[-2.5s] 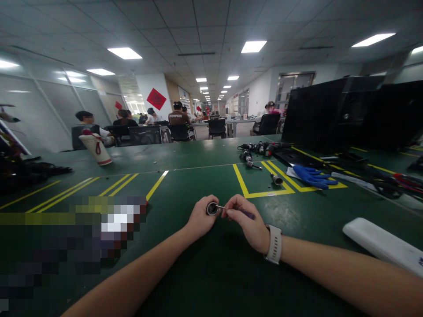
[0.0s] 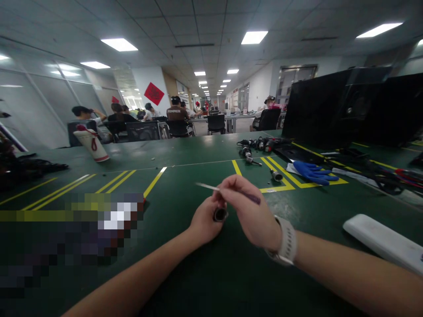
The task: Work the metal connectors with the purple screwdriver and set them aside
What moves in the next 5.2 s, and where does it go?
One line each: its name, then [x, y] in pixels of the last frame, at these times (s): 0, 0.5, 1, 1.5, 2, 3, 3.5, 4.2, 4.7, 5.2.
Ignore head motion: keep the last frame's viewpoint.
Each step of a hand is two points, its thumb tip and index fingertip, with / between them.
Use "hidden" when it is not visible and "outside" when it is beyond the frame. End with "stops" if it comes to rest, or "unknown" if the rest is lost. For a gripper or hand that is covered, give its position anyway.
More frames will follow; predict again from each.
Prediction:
purple screwdriver: [231, 193] [212, 194] [212, 198] [226, 185] [233, 196] [233, 211] [235, 199] [235, 199] [232, 203] [235, 202]
metal connector: [223, 221] [237, 239] [230, 220] [207, 204] [210, 207] [211, 208] [212, 209] [213, 210] [213, 211] [211, 207]
right hand: [220, 192]/[219, 194] [214, 189]/[215, 193] [218, 189]/[218, 197] [232, 179]/[228, 187] [235, 179]/[237, 195] [217, 203]/[227, 220] [224, 187]/[228, 207] [222, 189]/[229, 209] [217, 197]/[227, 216] [221, 192]/[229, 213]

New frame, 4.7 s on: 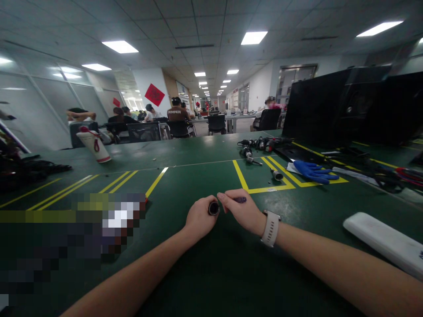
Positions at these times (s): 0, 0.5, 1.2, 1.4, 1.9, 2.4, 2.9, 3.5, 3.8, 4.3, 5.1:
metal connector: [213, 209] [211, 205] [211, 206] [210, 206] [211, 206] [211, 206] [212, 206] [212, 206] [211, 205] [209, 202] [205, 199]
left hand: [219, 208]/[220, 211] [220, 208]/[220, 207] [221, 208]/[219, 208] [221, 208]/[219, 208] [221, 209]/[218, 208] [221, 210]/[219, 208] [221, 209]/[219, 204] [221, 209]/[218, 205] [220, 208]/[218, 204] [221, 206]/[216, 203] [220, 201]/[213, 198]
right hand: [218, 195]/[228, 213] [222, 190]/[230, 210] [220, 195]/[228, 214] [221, 193]/[227, 212] [226, 186]/[230, 204] [224, 188]/[229, 206] [222, 188]/[228, 208] [224, 185]/[230, 203] [222, 187]/[229, 207] stops

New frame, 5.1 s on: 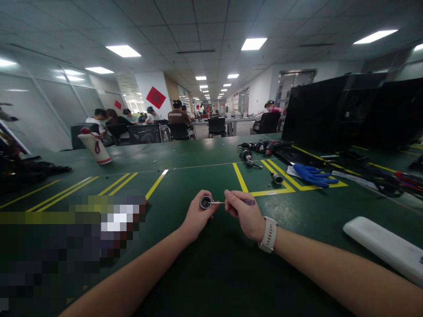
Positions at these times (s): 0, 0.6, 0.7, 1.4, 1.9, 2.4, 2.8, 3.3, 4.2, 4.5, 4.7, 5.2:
purple screwdriver: [234, 203] [225, 201] [222, 206] [261, 171] [263, 170] [227, 174] hidden hidden [257, 232] [251, 237] [252, 241] [284, 294]
metal connector: [205, 203] [213, 207] [215, 210] hidden hidden [261, 178] stops
metal connector: [251, 163] [251, 163] [251, 163] [251, 163] [251, 163] [251, 163] [247, 163] [242, 162] [212, 249] [215, 252] [218, 255] [206, 238]
left hand: [220, 204]/[213, 201] [220, 212]/[219, 204] [221, 214]/[222, 204] [230, 211]/[230, 196] [228, 205]/[231, 198] [224, 196]/[236, 193] [213, 199]/[217, 198] [216, 214]/[216, 195] [223, 273]/[243, 258] [236, 294]/[241, 275] [237, 294]/[240, 277] [227, 280]/[230, 269]
right hand: [226, 191]/[228, 210] [212, 214]/[217, 204] [211, 220]/[214, 207] [256, 173]/[257, 170] [255, 172]/[257, 169] [222, 172]/[222, 170] [241, 159]/[244, 156] [240, 164]/[240, 160] [250, 243]/[248, 239] [249, 252]/[241, 246] [247, 250]/[238, 245] outside

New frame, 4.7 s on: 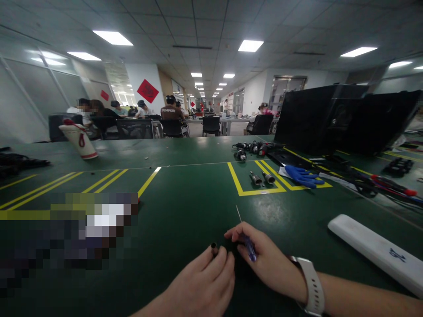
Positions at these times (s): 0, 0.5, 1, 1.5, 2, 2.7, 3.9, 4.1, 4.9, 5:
purple screwdriver: [247, 238] [276, 287] [223, 251] [239, 230] [266, 227] [261, 273] [259, 274] [253, 281] [250, 292] [250, 293]
metal connector: [215, 253] [203, 236] [187, 242] [194, 248] [204, 250] [213, 254] [216, 245] [217, 247] [219, 253] [219, 254]
left hand: [233, 289]/[236, 273] [223, 276]/[226, 265] [208, 272]/[218, 267] [187, 259]/[211, 255] [199, 257]/[214, 241] [207, 264]/[222, 246] [218, 252]/[222, 231] [220, 251]/[224, 235] [222, 254]/[228, 244] [221, 254]/[227, 245]
right hand: [243, 247]/[234, 242] outside [211, 285]/[210, 259] [230, 229]/[224, 238] [252, 220]/[254, 237] [250, 278]/[256, 286] [249, 272]/[244, 281] [246, 275]/[240, 284] [248, 282]/[242, 297] [248, 282]/[243, 297]

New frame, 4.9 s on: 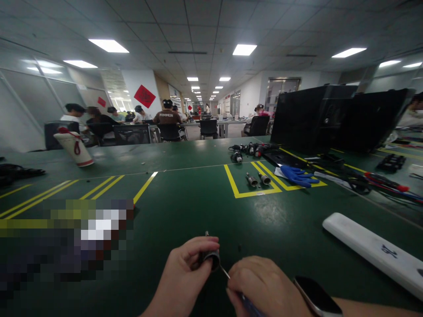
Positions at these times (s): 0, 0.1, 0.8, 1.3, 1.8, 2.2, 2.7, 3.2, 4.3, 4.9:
purple screwdriver: [242, 296] [242, 297] [260, 268] [253, 270] [251, 270] [251, 269] [246, 267] [247, 249] [243, 247] [251, 265]
metal connector: [211, 258] [211, 258] [209, 256] [215, 244] [213, 243] [209, 249] [211, 252] [210, 247] stops
left hand: [215, 259]/[221, 248] [214, 259]/[221, 249] [213, 257]/[220, 246] [208, 280]/[232, 257] [206, 274]/[231, 260] [212, 263]/[219, 239] [215, 267]/[220, 244] [215, 256]/[214, 234] stops
right hand: [240, 286]/[234, 302] [240, 285]/[235, 301] [246, 263]/[250, 283] [240, 268]/[247, 286] [237, 267]/[246, 286] [238, 267]/[246, 284] [236, 268]/[245, 281] [237, 243]/[242, 253] [232, 240]/[238, 248] [238, 262]/[239, 276]

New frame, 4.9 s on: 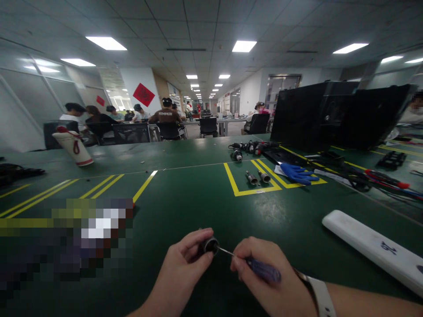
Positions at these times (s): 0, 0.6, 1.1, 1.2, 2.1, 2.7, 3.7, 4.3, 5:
purple screwdriver: [250, 262] [243, 285] [241, 288] [241, 289] [238, 287] [241, 287] [242, 292] [248, 250] [248, 276]
metal connector: [210, 246] [210, 252] stops
left hand: [215, 252]/[214, 231] [216, 252]/[217, 243] [217, 251]/[219, 240] [218, 252]/[219, 241] [218, 251]/[221, 239] [215, 255]/[219, 240] [218, 256]/[222, 243] [216, 255]/[219, 237] [219, 254]/[219, 239]
right hand: [237, 260]/[238, 274] [236, 277]/[230, 288] [237, 279]/[229, 291] [237, 280]/[229, 293] [239, 279]/[231, 297] [240, 279]/[232, 294] [241, 280]/[233, 296] [235, 247]/[238, 258] [238, 271]/[236, 285]

